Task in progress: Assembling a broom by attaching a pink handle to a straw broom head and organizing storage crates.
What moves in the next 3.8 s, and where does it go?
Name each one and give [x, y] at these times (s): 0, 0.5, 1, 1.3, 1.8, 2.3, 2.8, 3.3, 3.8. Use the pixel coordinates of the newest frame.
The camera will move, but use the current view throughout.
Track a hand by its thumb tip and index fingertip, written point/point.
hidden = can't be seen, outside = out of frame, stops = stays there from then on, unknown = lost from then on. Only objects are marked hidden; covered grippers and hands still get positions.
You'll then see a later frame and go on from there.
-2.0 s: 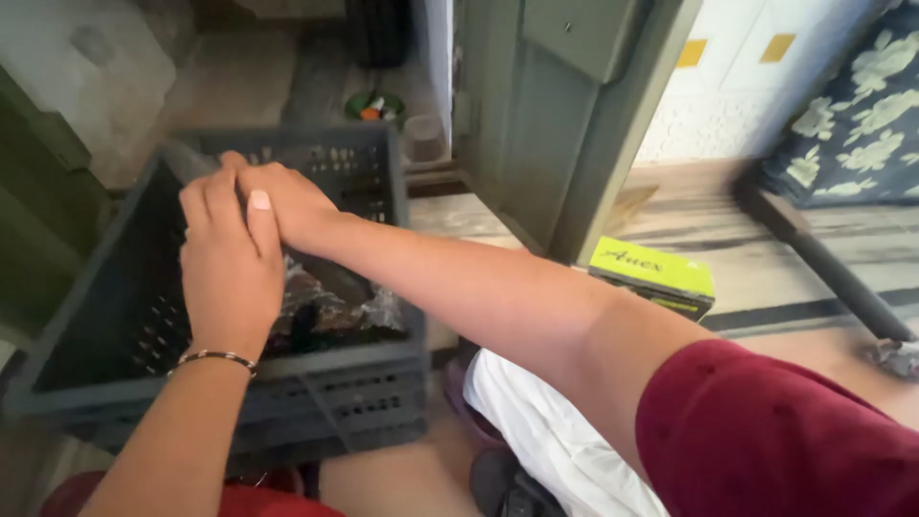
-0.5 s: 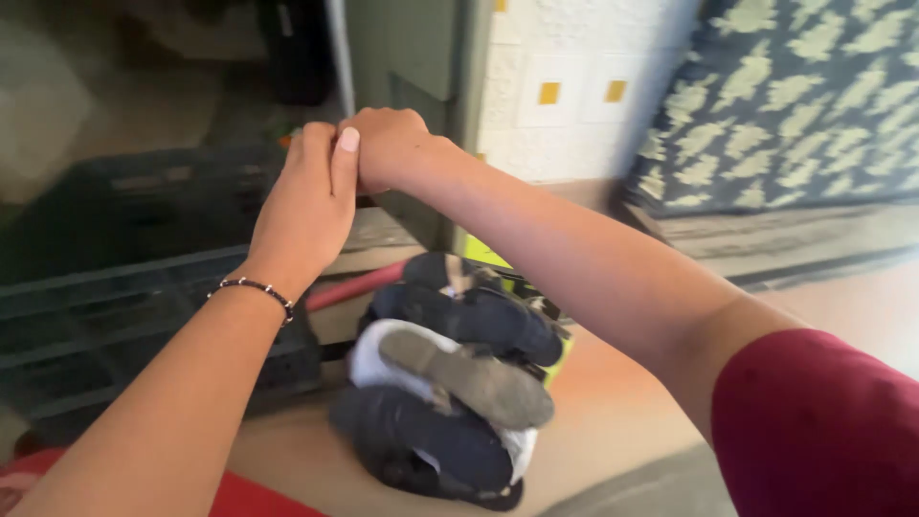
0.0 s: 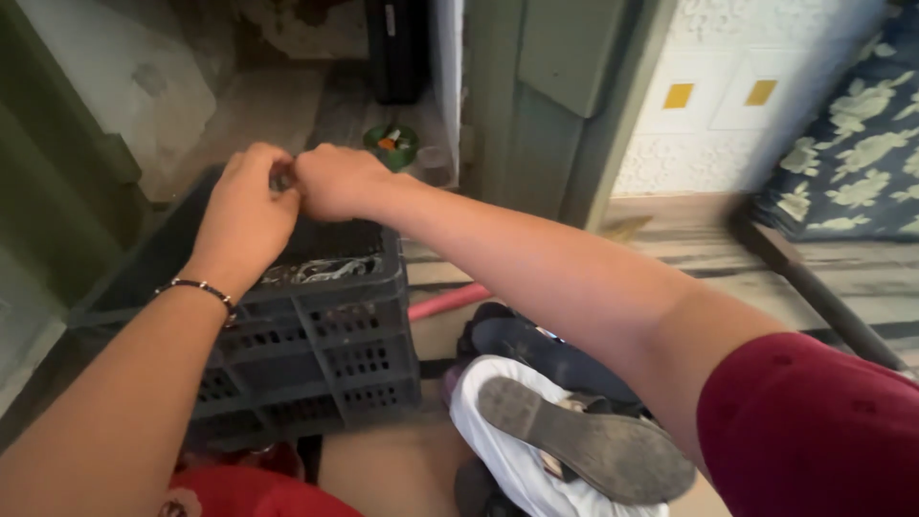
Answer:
black plastic bag: [338, 336] [338, 336] [338, 336] [338, 336] [338, 336] [338, 346] [343, 334] [348, 320] [343, 318]
left hand: [295, 190]/[285, 161] [272, 207]/[283, 191] [298, 260]/[305, 244] [306, 282]/[314, 263] [315, 297]/[320, 279] [304, 322]/[300, 288] [307, 314]/[300, 281] [307, 316]/[303, 307] [296, 299]/[295, 282]
right hand: [301, 196]/[301, 184] [281, 233]/[284, 218] [307, 287]/[322, 276] [318, 322]/[325, 304] [345, 339]/[338, 310] [335, 341]/[320, 321] [333, 323]/[318, 309] [316, 313]/[313, 311] [307, 305]/[298, 298]

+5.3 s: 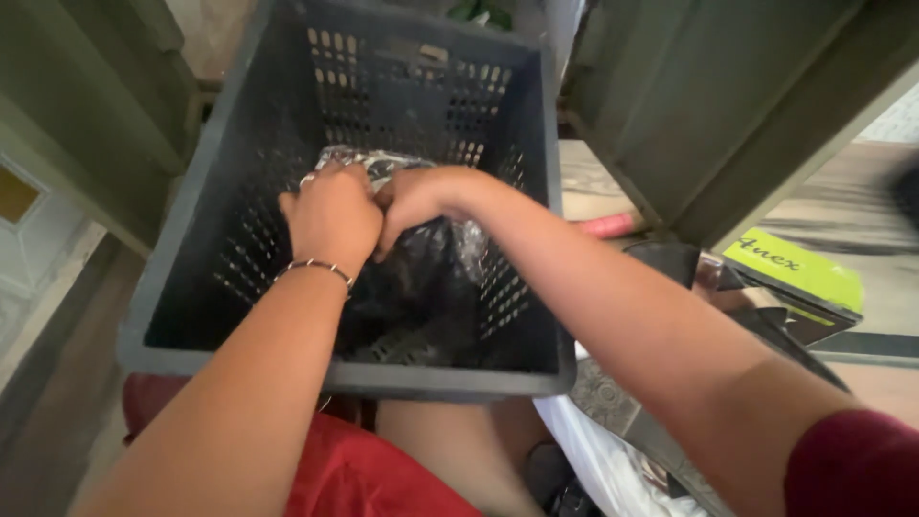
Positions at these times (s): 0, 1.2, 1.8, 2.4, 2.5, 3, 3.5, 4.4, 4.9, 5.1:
black plastic bag: [409, 273] [486, 140] [798, 225] [633, 431] stops
clear plastic bag of sandals: [385, 172] [385, 172] [385, 172] [385, 172] [385, 172] [385, 172] [385, 172] [376, 232] [374, 233] [384, 229]
left hand: [365, 198]/[365, 191] outside outside [877, 190]/[862, 170] [765, 168]/[749, 147] [364, 130]/[370, 99] [339, 172]/[340, 147] [335, 162]/[343, 139] [325, 165]/[309, 135] [330, 165]/[316, 131]
right hand: [387, 259]/[378, 233] [627, 118]/outside outside [817, 238]/[818, 189] [735, 220]/[731, 173] [382, 172]/[367, 124] [353, 208]/[360, 187] [355, 197]/[363, 178] [364, 207]/[353, 179] [339, 189]/[335, 164]

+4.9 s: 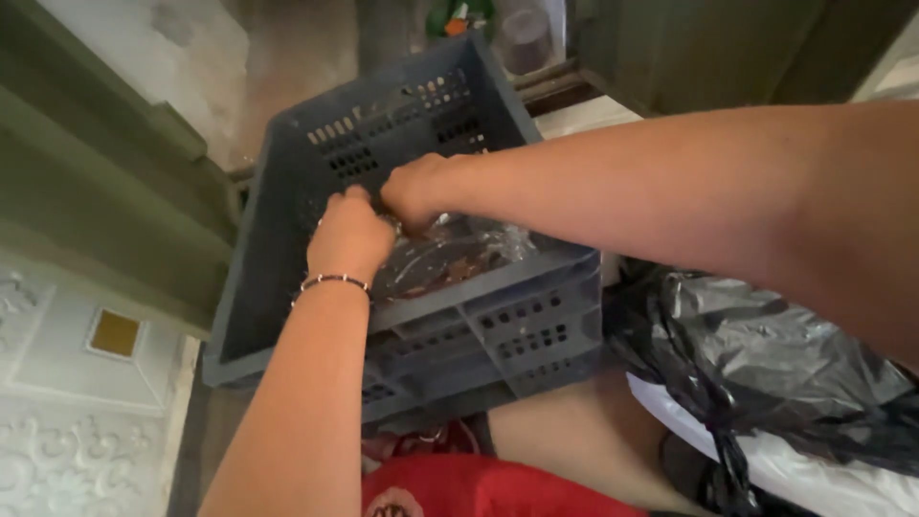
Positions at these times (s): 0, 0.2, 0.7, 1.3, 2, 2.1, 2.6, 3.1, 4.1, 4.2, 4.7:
clear plastic bag of sandals: [445, 258] [452, 252] [452, 257] [444, 260] [436, 231] [431, 229] [439, 238] [436, 239] [448, 252] [448, 254] [466, 292]
left hand: [384, 220]/[362, 201] [388, 219]/[366, 196] [378, 213]/[371, 193] [391, 218]/[373, 189] [445, 282]/[413, 223] [453, 277]/[413, 222] [420, 249]/[393, 201] [411, 253]/[390, 203] [420, 265]/[383, 215] [420, 263]/[379, 213] [423, 275]/[389, 222]
right hand: [429, 241]/[410, 220] [403, 235]/[391, 215] [407, 230]/[404, 220] [423, 239]/[410, 221] [467, 303]/[446, 281] [475, 305]/[447, 277] [418, 239]/[397, 209] [422, 233]/[413, 195] [449, 282]/[385, 231] [455, 284]/[389, 236] [452, 306]/[395, 227]

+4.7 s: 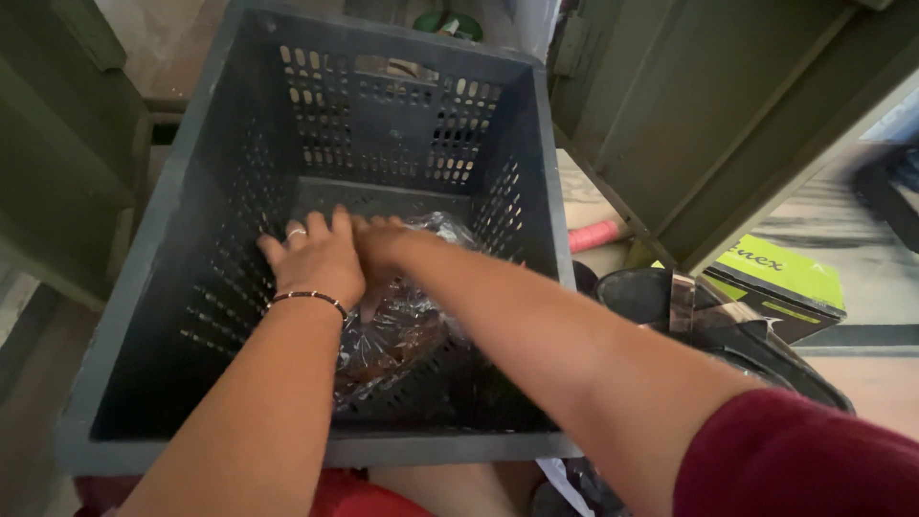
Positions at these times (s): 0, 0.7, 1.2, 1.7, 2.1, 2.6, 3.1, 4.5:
clear plastic bag of sandals: [395, 309] [388, 308] [405, 317] [403, 332] [400, 325] [396, 199] [637, 85] [740, 395]
left hand: [355, 278]/[335, 206] [388, 295]/[347, 211] [376, 293]/[344, 209] [347, 249]/[325, 196] [317, 243]/[304, 203] [395, 251]/[327, 49] unknown
right hand: [377, 320]/[338, 213] [405, 298]/[385, 219] [438, 288]/[400, 240] [402, 289]/[393, 251] [393, 279]/[363, 230] [480, 174]/[443, 93] unknown

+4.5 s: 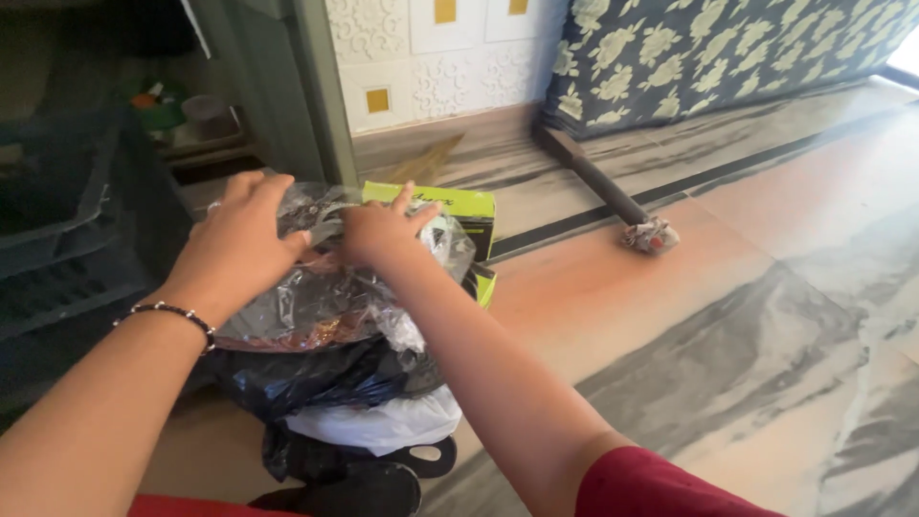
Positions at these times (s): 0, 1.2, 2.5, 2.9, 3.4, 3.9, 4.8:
dark gray plastic crate: [79, 251] outside [12, 291] stops
clear plastic bag of sandals: [337, 273] [391, 233] stops
left hand: [303, 240]/[283, 178] outside [22, 352]/[20, 301] [26, 328]/[25, 274] [27, 333]/[18, 286] [11, 342]/outside outside
right hand: [338, 249]/[349, 224] outside [94, 353]/[68, 339] [77, 369]/[77, 354] [82, 377]/[90, 370] [49, 357]/[64, 346] outside

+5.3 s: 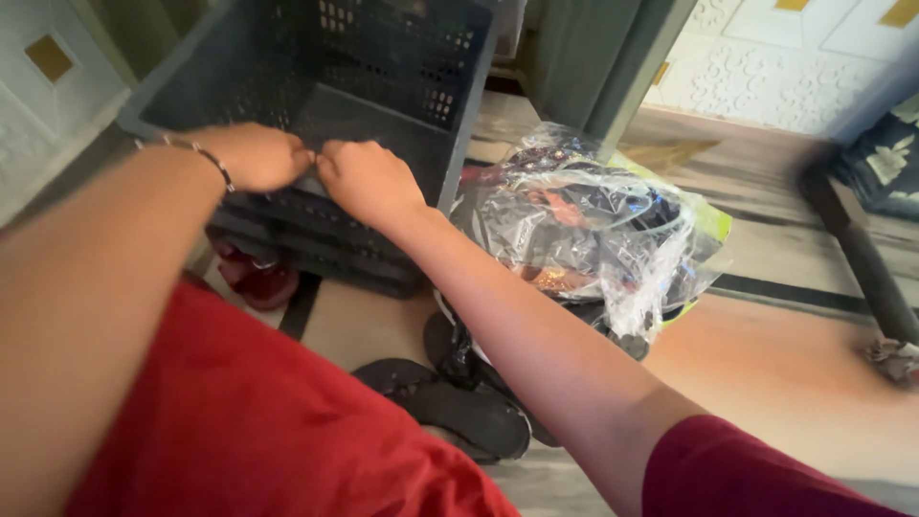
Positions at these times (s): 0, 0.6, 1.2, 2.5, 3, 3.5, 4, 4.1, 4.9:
dark gray plastic crate: [323, 136] [341, 131] [327, 130] [299, 125] [319, 138] [316, 156] [328, 150] [324, 151] [312, 149]
left hand: [309, 157]/[298, 158] [251, 155]/[252, 132] [207, 144]/[239, 105] unknown
right hand: [321, 157]/[330, 166] [328, 200]/[336, 169] [323, 149]/[331, 117] [352, 118]/[314, 51] [377, 158]/[355, 112] [412, 213]/[408, 163] [421, 255]/[417, 230] [423, 258]/[419, 237] [241, 100]/[239, 30]

